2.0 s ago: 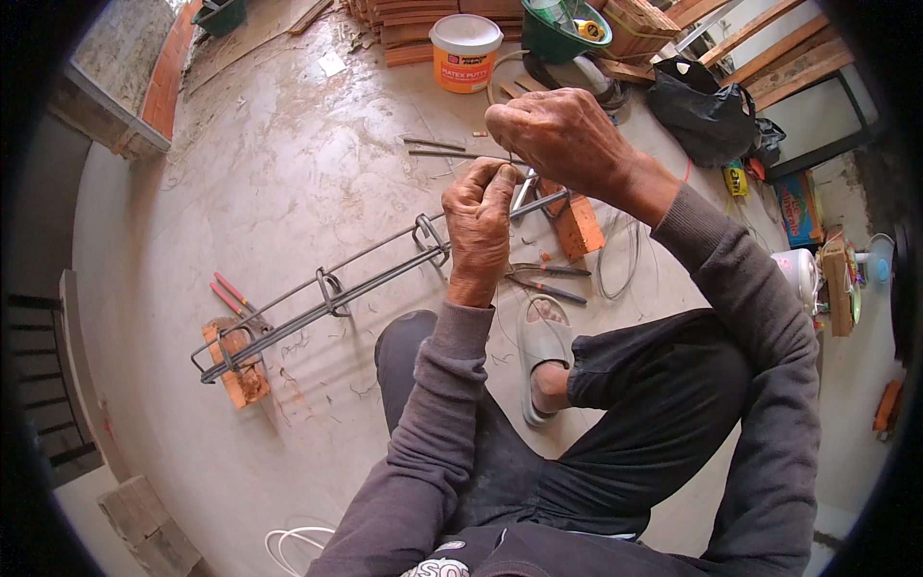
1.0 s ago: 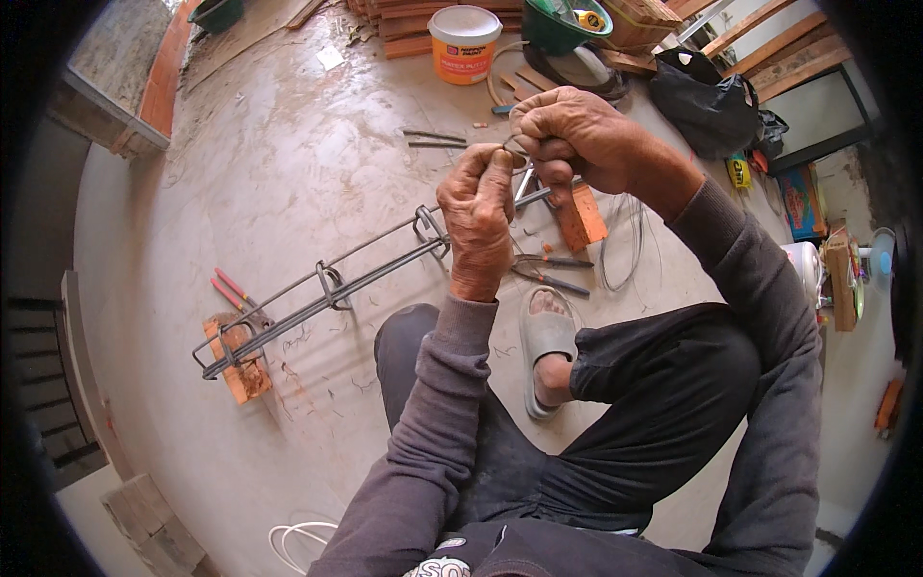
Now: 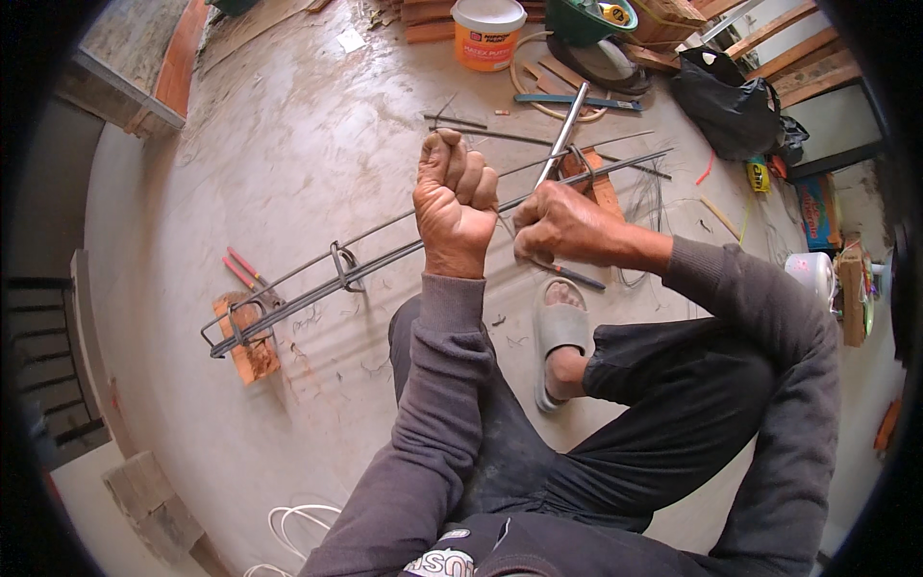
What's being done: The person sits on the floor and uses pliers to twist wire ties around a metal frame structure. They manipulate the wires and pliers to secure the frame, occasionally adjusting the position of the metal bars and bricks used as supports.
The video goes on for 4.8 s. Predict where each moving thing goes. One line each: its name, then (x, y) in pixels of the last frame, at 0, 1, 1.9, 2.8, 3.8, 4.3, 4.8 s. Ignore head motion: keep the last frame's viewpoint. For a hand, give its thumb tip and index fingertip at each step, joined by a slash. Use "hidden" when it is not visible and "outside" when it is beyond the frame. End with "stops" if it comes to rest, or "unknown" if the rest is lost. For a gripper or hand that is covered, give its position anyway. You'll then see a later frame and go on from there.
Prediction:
thin tie wire: (476, 188) (476, 159) (499, 175) (448, 183) (448, 155) (423, 154) (368, 156)
left hand: (428, 139)/(448, 136) (469, 137)/(497, 125) (438, 135)/(457, 134) (385, 139)/(413, 127) (391, 133)/(413, 120) (392, 142)/(403, 131) (357, 148)/(371, 128)
right hand: (525, 242)/(539, 245) (515, 176)/(518, 190) (548, 137)/(558, 148) (542, 223)/(555, 232) (555, 121)/(562, 120) (517, 134)/(526, 127) (524, 242)/(534, 234)

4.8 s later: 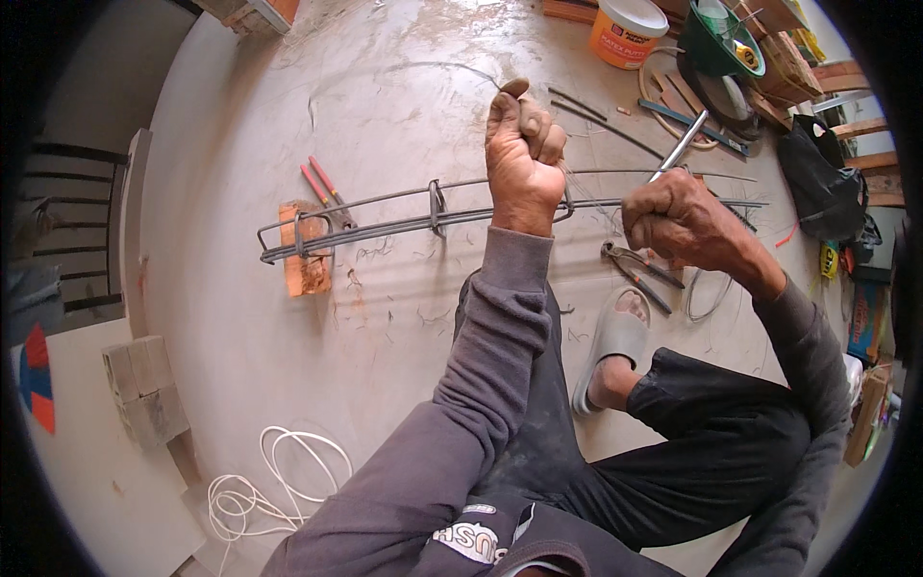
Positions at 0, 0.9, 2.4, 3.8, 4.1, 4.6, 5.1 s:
thin tie wire: (516, 104) (615, 138) (602, 147) (536, 136) (572, 133) (515, 112) (599, 146)
left hand: (502, 92)/(520, 78) (584, 96)/(600, 98) (559, 99)/(571, 77) (499, 93)/(523, 100) (537, 96)/(561, 106) (484, 93)/(510, 99) (549, 108)/(570, 96)
right hand: (644, 242)/(653, 238) (692, 129)/(696, 137) (643, 172)/(642, 178) (648, 245)/(654, 241) (676, 118)/(689, 118) (638, 252)/(644, 250) (627, 174)/(628, 180)

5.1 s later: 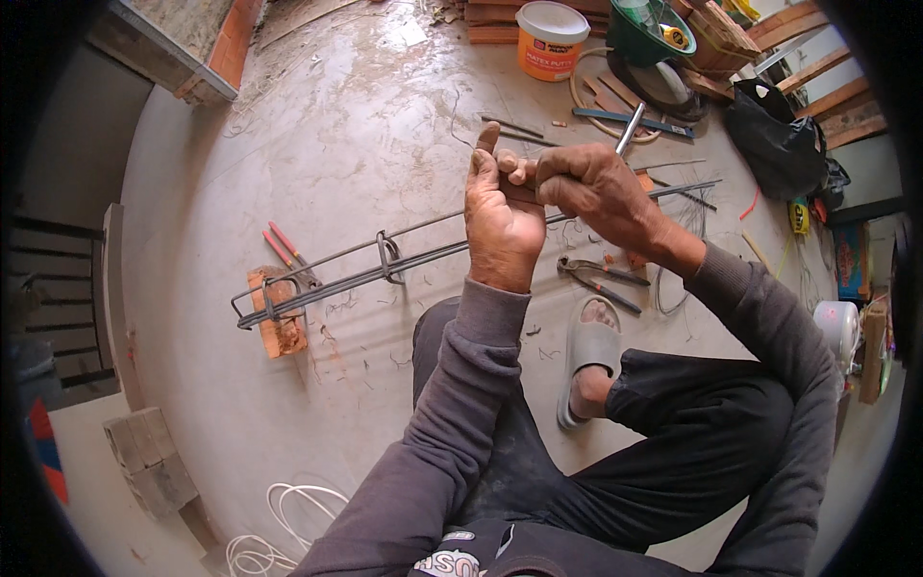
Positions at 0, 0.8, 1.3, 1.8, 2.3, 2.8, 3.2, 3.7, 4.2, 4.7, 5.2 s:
thin tie wire: (519, 170) (503, 190) (472, 205) (483, 192) (494, 175) (495, 184) (476, 191) (505, 198) (462, 192) (505, 185) (554, 161)
left hand: (466, 144)/(486, 126) (424, 136)/(438, 127) (411, 146)/(426, 129) (434, 146)/(446, 131) (455, 132)/(475, 129) (446, 133)/(464, 132) (439, 135)/(453, 133) (451, 133)/(466, 131) (425, 138)/(440, 134) (464, 133)/(480, 130) (519, 139)/(536, 144)
right hand: (549, 192)/(553, 198) (597, 116)/(602, 115) (567, 218)/(575, 221) (560, 214)/(564, 212) (566, 177)/(572, 181) (563, 162)/(568, 166) (556, 240)/(561, 237) (562, 149)/(570, 151) (543, 238)/(553, 238) (566, 142)/(571, 148) (562, 138)/(563, 155)

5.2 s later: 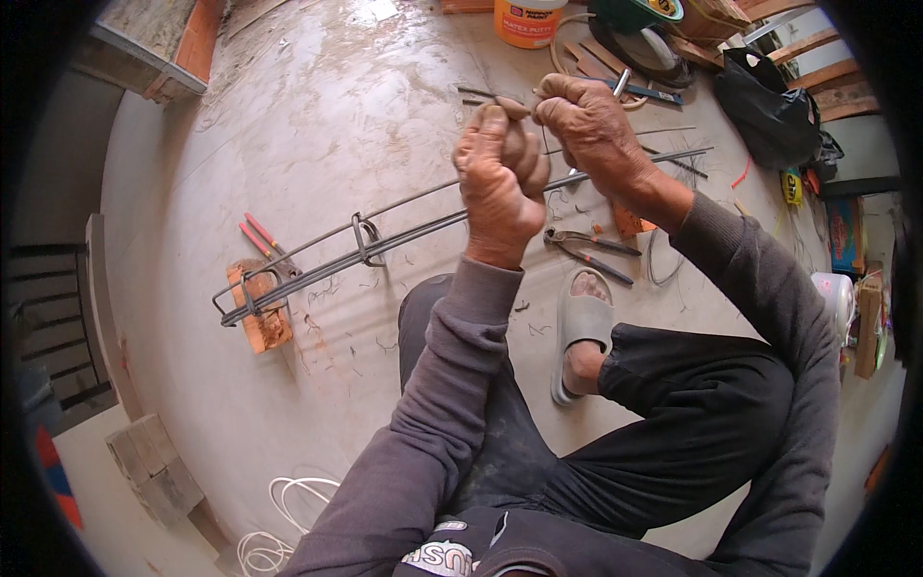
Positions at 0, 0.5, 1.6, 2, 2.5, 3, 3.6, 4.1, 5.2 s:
thin tie wire: (531, 130) (521, 145) (464, 116) (513, 134) (537, 148) (506, 150) (555, 150) (517, 149) (553, 151)
left hand: (491, 108)/(510, 113) (524, 120)/(533, 122) (488, 111)/(506, 119) (564, 135)/(574, 148) (529, 126)/(541, 140) (473, 117)/(493, 123) (512, 129)/(531, 135) (490, 127)/(510, 134) (551, 141)/(574, 159)
right hand: (539, 104)/(540, 123) (550, 114)/(543, 128) (587, 100)/(576, 109) (596, 87)/(577, 86) (565, 150)/(561, 161) (574, 147)/(562, 155) (601, 103)/(585, 108) (565, 161)/(560, 176) (595, 101)/(585, 110)

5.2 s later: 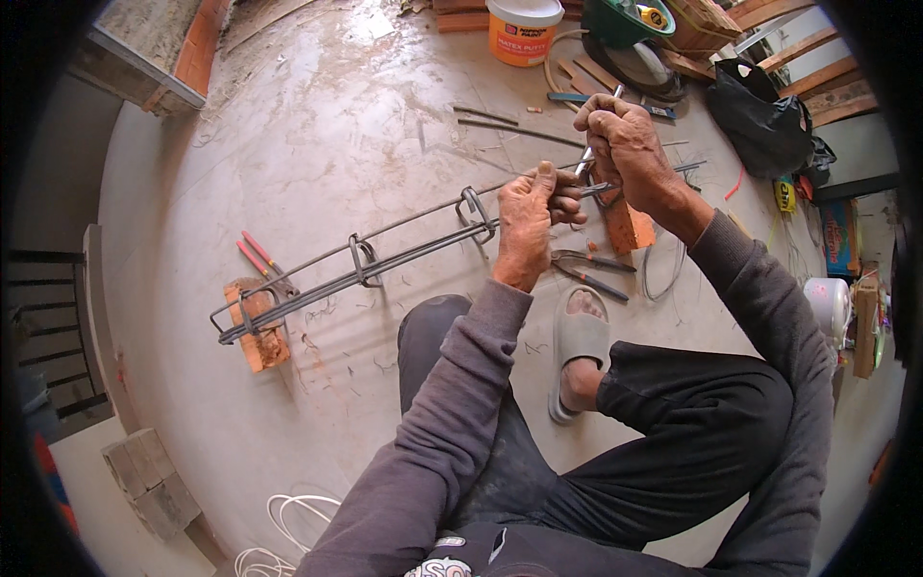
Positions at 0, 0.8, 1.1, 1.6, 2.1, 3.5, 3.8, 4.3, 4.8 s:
thin tie wire: (548, 172) (517, 170) (526, 180) (527, 189) (510, 219) (654, 211) (656, 188) (660, 174) (647, 171)
steel rebar cage with stirrups: (446, 228) (446, 228) (446, 228) (446, 228) (446, 228) (446, 228) (544, 196) stops
left hand: (547, 162)/(569, 179) (526, 161)/(547, 177) (476, 153)/(488, 157) (474, 154)/(482, 152) (437, 154)/(451, 150) (586, 206)/(587, 191) (592, 184)/(586, 179) (601, 173)/(591, 171) (608, 187)/(598, 178)
right hand: (590, 122)/(580, 130) (573, 182)/(567, 182) (591, 198)/(582, 202) (602, 209)/(591, 214) (576, 263)/(574, 278) (659, 224)/(650, 222) (659, 199)/(648, 195) (654, 187)/(642, 175) (644, 181)/(632, 173)

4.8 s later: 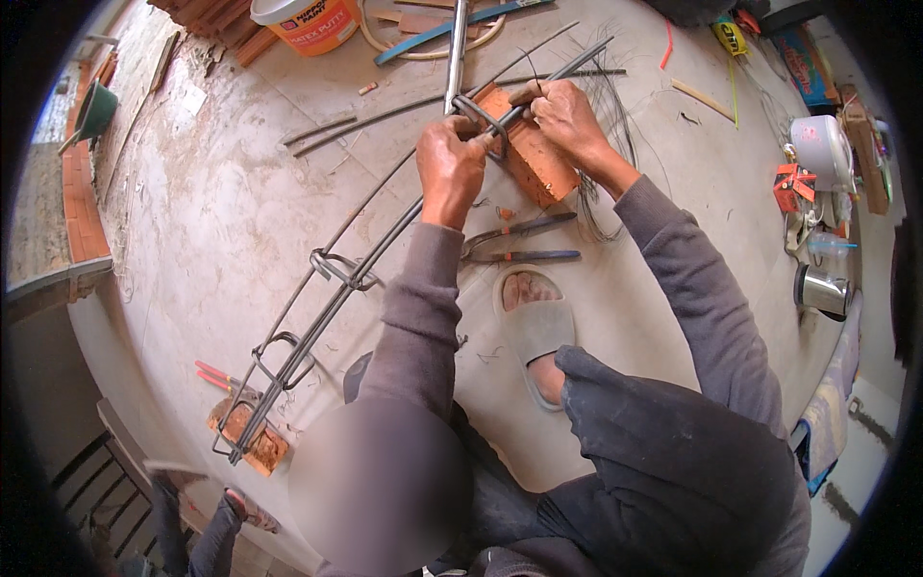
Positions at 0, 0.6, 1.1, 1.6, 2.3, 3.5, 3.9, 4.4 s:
thin tie wire: (537, 87) (543, 77) (508, 82) (531, 76) (540, 164) (554, 144) (542, 169) (575, 191)
steel rebar cage with stirrups: (398, 211) (401, 206) (397, 211) (396, 221) (398, 218) (400, 226) (383, 235) (363, 261)
left hand: (490, 137)/(477, 128) (498, 140)/(481, 134) (516, 137)/(487, 135) (520, 149)/(489, 149) (517, 144)/(492, 144) (494, 160)/(486, 162) (522, 149)/(508, 158) (532, 149)/(520, 146)
right hand: (537, 103)/(519, 97) (540, 98)/(524, 103) (510, 90)/(505, 82) (538, 84)/(538, 78) (535, 173)/(565, 155) (556, 169)/(538, 153) (548, 188)/(532, 185) (592, 174)/(572, 155)

